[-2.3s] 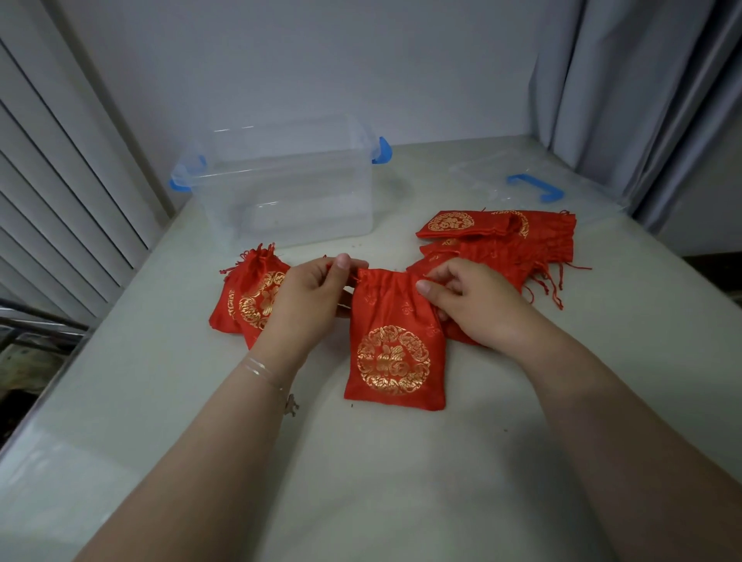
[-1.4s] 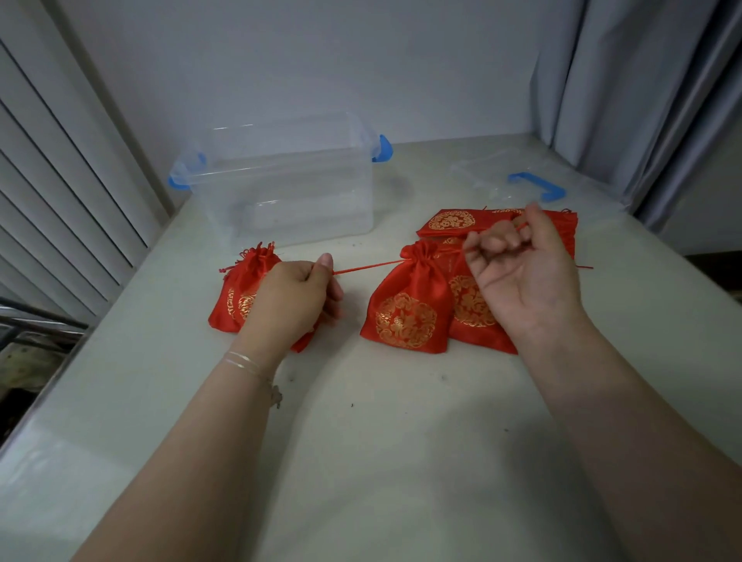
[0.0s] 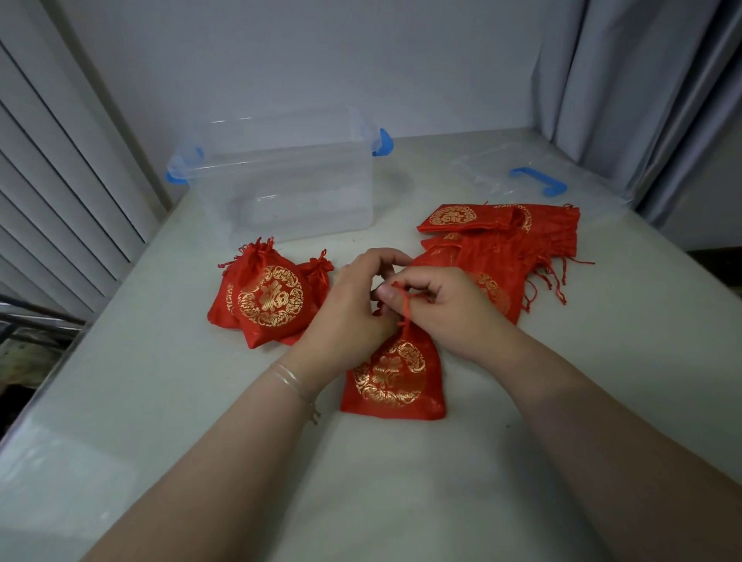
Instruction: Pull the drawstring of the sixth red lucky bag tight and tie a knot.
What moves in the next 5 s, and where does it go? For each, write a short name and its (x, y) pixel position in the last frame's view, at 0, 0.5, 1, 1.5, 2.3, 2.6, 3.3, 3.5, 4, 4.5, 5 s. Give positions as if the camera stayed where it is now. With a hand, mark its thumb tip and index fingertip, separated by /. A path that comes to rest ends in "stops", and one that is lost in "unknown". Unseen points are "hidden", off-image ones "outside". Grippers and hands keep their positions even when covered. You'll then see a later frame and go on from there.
red drawstring lucky bag with gold emblem: (394, 369) (398, 373) (409, 359) (395, 340) (406, 350) (413, 354) (401, 352) (416, 333) (412, 334) (404, 335) (398, 344)
left hand: (398, 309)/(413, 263) (418, 314)/(404, 293) (391, 289)/(393, 291) (366, 288)/(381, 271) (378, 286)/(395, 277) (395, 287)/(419, 280) (391, 287)/(408, 279) (376, 281)/(399, 275) (394, 278)/(396, 279) (401, 272)/(399, 285) (399, 287)/(394, 280)
right hand: (377, 289)/(372, 301) (422, 242)/(401, 263) (446, 228)/(432, 245) (406, 259)/(399, 289) (407, 277)/(391, 267) (418, 292)/(396, 283) (420, 288)/(419, 288) (434, 276)/(434, 278) (419, 261)/(426, 266) (414, 279)/(415, 274) (402, 276)/(403, 278)

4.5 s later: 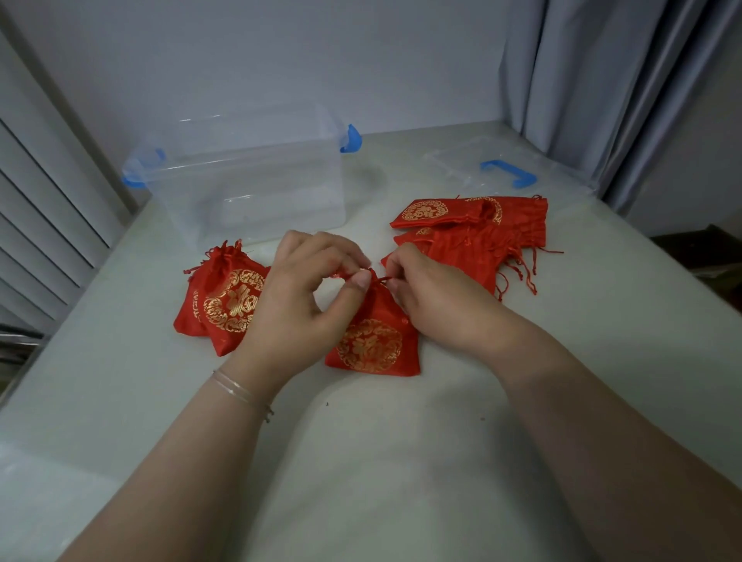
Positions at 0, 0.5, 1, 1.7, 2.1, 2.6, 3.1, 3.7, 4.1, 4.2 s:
red drawstring lucky bag with gold emblem: (376, 334) (370, 343) (370, 350) (362, 334) (371, 342) (368, 350) (369, 356) (364, 337) (363, 317) (331, 280)
left hand: (367, 270)/(367, 284) (368, 286)/(362, 279) (378, 295)/(372, 297) (353, 281)/(352, 274) (360, 287)/(361, 283) (355, 280)/(366, 273) (368, 283)/(375, 276) (349, 273)/(348, 274) (343, 266)/(340, 240) (291, 242)/(291, 228)
right hand: (384, 276)/(385, 271) (371, 274)/(372, 276) (368, 262)/(359, 260) (369, 287)/(387, 304) (371, 283)/(367, 283) (376, 272)/(364, 263) (377, 287)/(377, 286) (385, 271)/(390, 267) (396, 251)/(391, 240) (414, 246)/(412, 233)

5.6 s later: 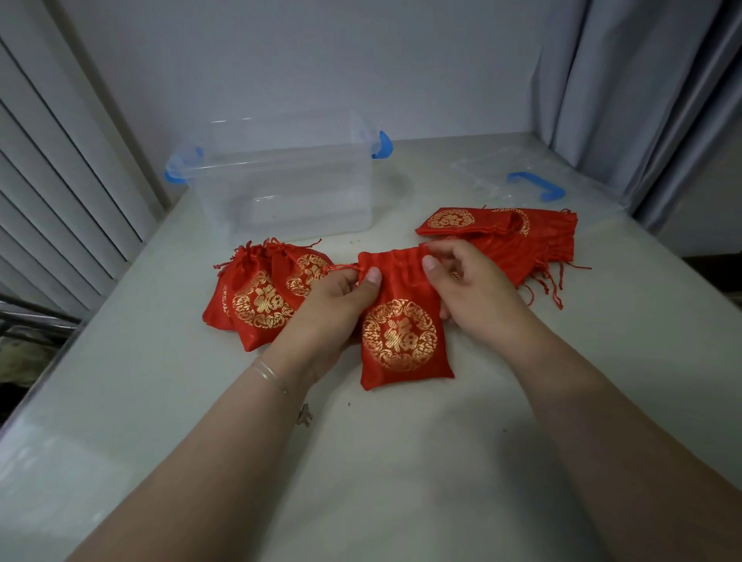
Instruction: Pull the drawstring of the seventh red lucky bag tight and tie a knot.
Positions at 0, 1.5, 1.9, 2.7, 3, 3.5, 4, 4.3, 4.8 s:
red drawstring lucky bag with gold emblem: (401, 321) (417, 281) (403, 336) (401, 349) (409, 360) (407, 386) (402, 367) (398, 353) (415, 341)
left hand: (381, 269)/(395, 285) (303, 237)/(329, 240) (276, 220)/(307, 242) (387, 248)/(386, 262) (388, 257)/(409, 280) (429, 325)/(413, 311) (396, 288)/(399, 293) (376, 282)/(393, 273) (383, 294)/(380, 278)
right hand: (423, 256)/(421, 239) (535, 205)/(512, 210) (522, 184)/(482, 218) (375, 288)/(369, 289) (392, 267)/(378, 280) (429, 239)/(408, 262) (438, 237)/(415, 259) (419, 250)/(394, 271) (410, 259)/(393, 279)

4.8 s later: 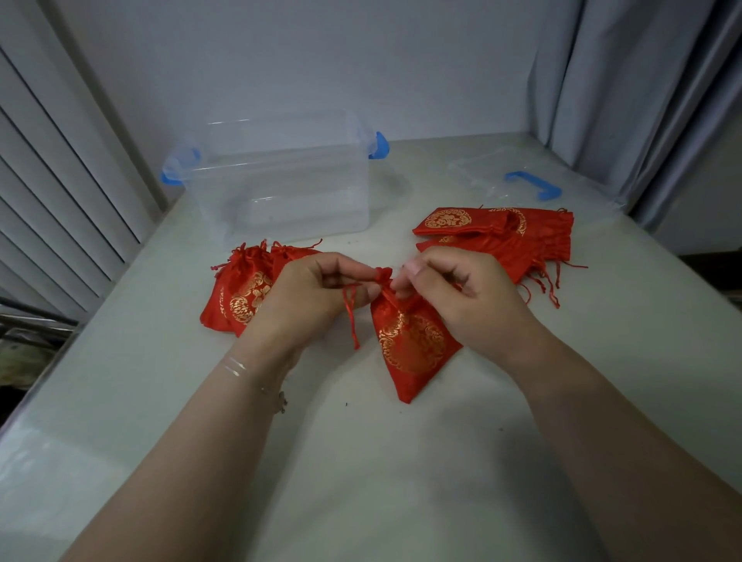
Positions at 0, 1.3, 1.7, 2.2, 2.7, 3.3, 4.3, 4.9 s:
red drawstring lucky bag with gold emblem: (410, 341) (387, 361) (386, 355) (383, 350) (373, 371) (372, 377) (378, 368) (394, 367)
left hand: (379, 294)/(377, 278) (392, 284)/(395, 291) (377, 280)/(391, 286) (405, 289)/(389, 291) (387, 275)/(371, 291) (380, 267)/(369, 312) (389, 289)/(395, 290) (388, 290)/(398, 290)
right hand: (406, 259)/(389, 279) (409, 296)/(401, 289) (415, 279)/(412, 286) (406, 283)/(402, 291) (394, 294)/(398, 300) (382, 288)/(387, 307) (392, 275)/(391, 294) (400, 271)/(404, 297)

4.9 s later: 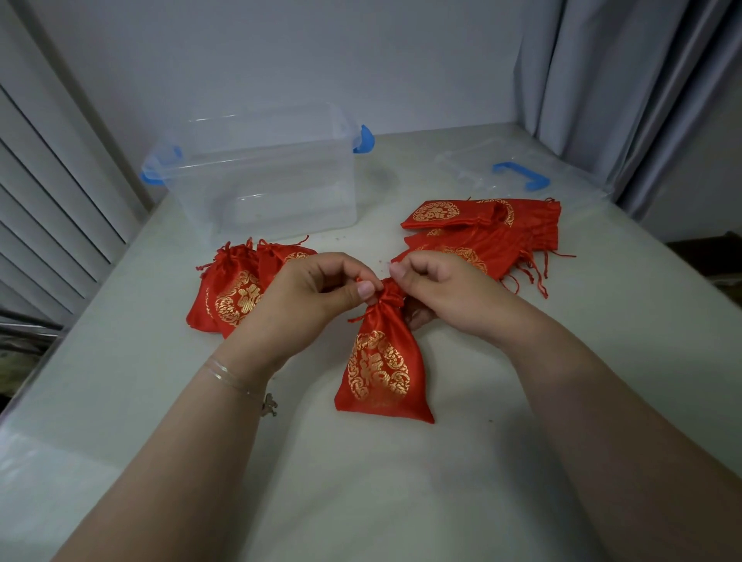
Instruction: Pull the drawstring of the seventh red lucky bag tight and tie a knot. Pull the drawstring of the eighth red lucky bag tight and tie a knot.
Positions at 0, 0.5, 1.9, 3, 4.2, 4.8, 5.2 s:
red drawstring lucky bag with gold emblem: (381, 363) (374, 343) (368, 359) (371, 348) (329, 290) (298, 301) (298, 301)
red drawstring lucky bag with gold emblem: (470, 256) (470, 256) (470, 256) (470, 256) (459, 269) (404, 288) (381, 313)
left hand: (373, 285)/(382, 285) (357, 279)/(359, 272) (378, 284)/(378, 279) (377, 283)/(371, 274) (348, 274)/(358, 265) (401, 279)/(390, 256) (351, 257)/(369, 267)
right hand: (385, 266)/(390, 292) (370, 271)/(389, 286) (381, 289)/(368, 282) (397, 279)/(400, 275) (454, 249)/(507, 229) (408, 236)/(410, 226) (398, 258)/(412, 291)

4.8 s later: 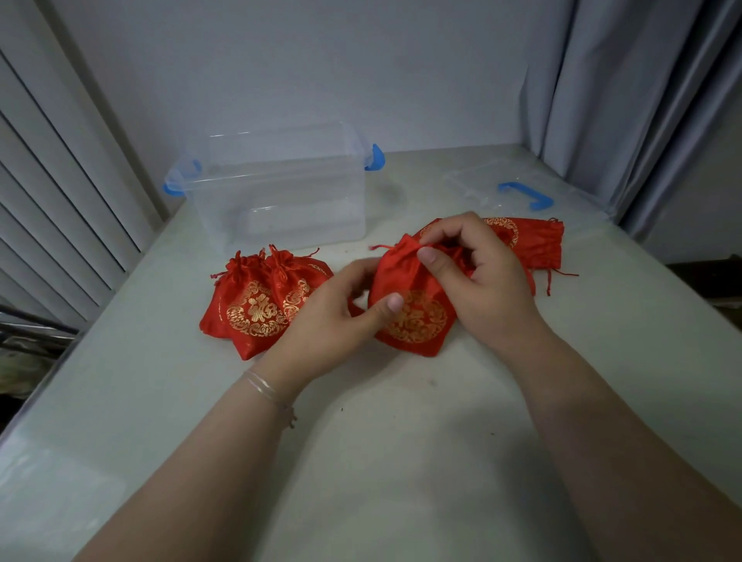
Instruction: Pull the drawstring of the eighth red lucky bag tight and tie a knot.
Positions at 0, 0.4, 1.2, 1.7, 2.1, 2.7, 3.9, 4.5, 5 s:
red drawstring lucky bag with gold emblem: (414, 301) (390, 325) (375, 343) (373, 326) (383, 319) (386, 332) (403, 381) (408, 392) (396, 355)
left hand: (409, 293)/(399, 270) (362, 270)/(379, 280) (327, 258)/(346, 268) (310, 251)/(333, 270) (303, 260)/(313, 293) (308, 242)/(325, 288) (399, 325)/(400, 284) (407, 318)/(394, 322) (370, 293)/(379, 281)
right hand: (417, 252)/(420, 243) (406, 272)/(419, 305) (434, 261)/(428, 281) (438, 271)/(434, 282) (475, 249)/(465, 255) (372, 286)/(386, 267) (391, 272)/(372, 288) (428, 246)/(405, 258) (407, 260)/(391, 280)

